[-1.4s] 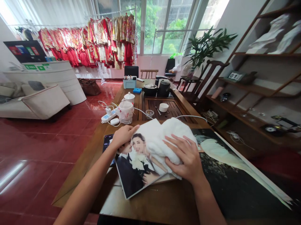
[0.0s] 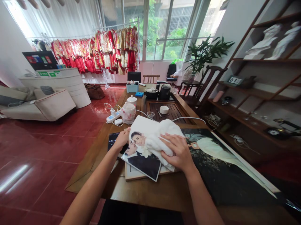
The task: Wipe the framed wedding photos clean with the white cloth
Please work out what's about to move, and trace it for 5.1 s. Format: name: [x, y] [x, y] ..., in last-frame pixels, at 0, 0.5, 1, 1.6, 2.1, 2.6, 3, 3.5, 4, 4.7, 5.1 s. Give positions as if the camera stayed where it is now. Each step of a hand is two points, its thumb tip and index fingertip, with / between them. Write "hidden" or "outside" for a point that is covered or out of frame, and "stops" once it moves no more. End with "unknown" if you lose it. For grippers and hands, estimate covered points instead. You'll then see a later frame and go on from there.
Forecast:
white cloth: [165, 141] [163, 142] [163, 142] [163, 142] [164, 139] [164, 139] [163, 140] [162, 140] [160, 141] stops
white wedding photo of a couple: [146, 147] [146, 147] [146, 147] [147, 144] [147, 143] [146, 139] [144, 140] [143, 141] [143, 142] stops
left hand: [131, 128]/[130, 138] [132, 130]/[131, 139] [131, 130]/[131, 139] [131, 130]/[131, 138] [129, 131]/[131, 139] [126, 131]/[131, 138] [125, 132]/[129, 138] [125, 134]/[128, 140] [126, 136]/[125, 144] [126, 138]/[124, 144] [126, 139]/[124, 145]
right hand: [163, 150]/[159, 140] [163, 151]/[158, 139] [163, 150]/[158, 139] [164, 150]/[159, 138] [167, 148]/[164, 137] [168, 148]/[164, 137] [168, 147]/[164, 138] [167, 147]/[163, 137] [163, 149]/[158, 138] stops

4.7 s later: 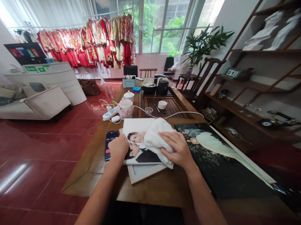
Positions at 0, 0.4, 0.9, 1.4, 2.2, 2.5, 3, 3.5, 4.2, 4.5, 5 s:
white cloth: [160, 139] [159, 139] [158, 138] [155, 140] [159, 139] [152, 147] [154, 146] [153, 147] [158, 144] [159, 141] [155, 136]
left hand: [124, 136]/[123, 142] [124, 137]/[123, 143] [126, 132]/[124, 133] [136, 136]/[138, 131] stops
right hand: [163, 147]/[158, 136] [161, 148]/[156, 137] [161, 147]/[155, 136] [152, 154]/[150, 142] [156, 146]/[153, 138] [148, 162]/[144, 154] [148, 162]/[145, 153] [148, 164]/[145, 155] [154, 156]/[151, 150] [154, 151]/[151, 145] [151, 144]/[147, 136]

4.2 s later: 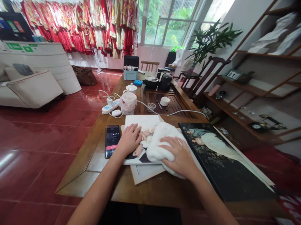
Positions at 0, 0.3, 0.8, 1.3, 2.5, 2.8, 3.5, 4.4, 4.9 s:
white cloth: [166, 144] [167, 141] [163, 136] [166, 144] [160, 134] [166, 143] [167, 143] [167, 144] [163, 136]
right hand: [162, 156]/[158, 150] [161, 151]/[158, 144] [157, 143]/[153, 134] [160, 158]/[155, 147] [158, 143]/[153, 135] [161, 153]/[156, 142] [163, 157]/[157, 145] [163, 156]/[157, 146] [159, 146]/[154, 138]

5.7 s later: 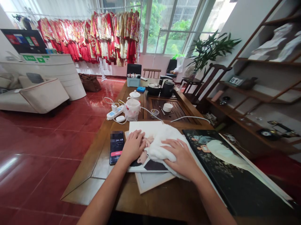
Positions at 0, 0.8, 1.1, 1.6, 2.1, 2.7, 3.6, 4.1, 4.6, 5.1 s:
white cloth: [168, 146] [167, 145] [171, 152] [168, 143] [168, 143] [173, 152] [170, 154] [166, 142] [169, 149] [171, 152]
right hand: [165, 158]/[159, 150] [164, 156]/[159, 148] [168, 166]/[161, 155] [164, 155]/[158, 146] [164, 152]/[159, 143] [169, 167]/[163, 155] [165, 171]/[158, 159] [162, 154]/[156, 145] [165, 159]/[159, 148] [167, 167]/[160, 154]

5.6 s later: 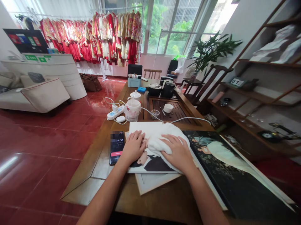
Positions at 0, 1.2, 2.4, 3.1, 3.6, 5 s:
white cloth: [168, 142] [170, 152] [170, 151] [172, 154] [168, 141] [170, 150]
right hand: [163, 150]/[159, 141] [165, 164]/[159, 152] [165, 160]/[160, 149] [168, 170]/[161, 157] [163, 149]/[160, 141] [165, 160]/[161, 149]

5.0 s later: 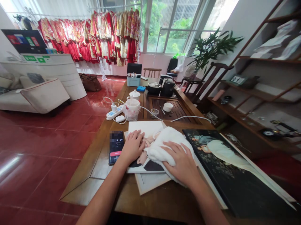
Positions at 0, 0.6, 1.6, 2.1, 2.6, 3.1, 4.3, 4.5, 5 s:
white cloth: [169, 149] [171, 151] [172, 152] [165, 140] [171, 150] [164, 138] [157, 154] [158, 146] [159, 127]
right hand: [164, 159]/[160, 148] [165, 164]/[160, 153] [166, 166]/[162, 153] [162, 148]/[157, 138] [165, 160]/[160, 149] [160, 145]/[156, 137] [158, 173]/[147, 161] [157, 162]/[149, 152] [153, 135]/[149, 127]

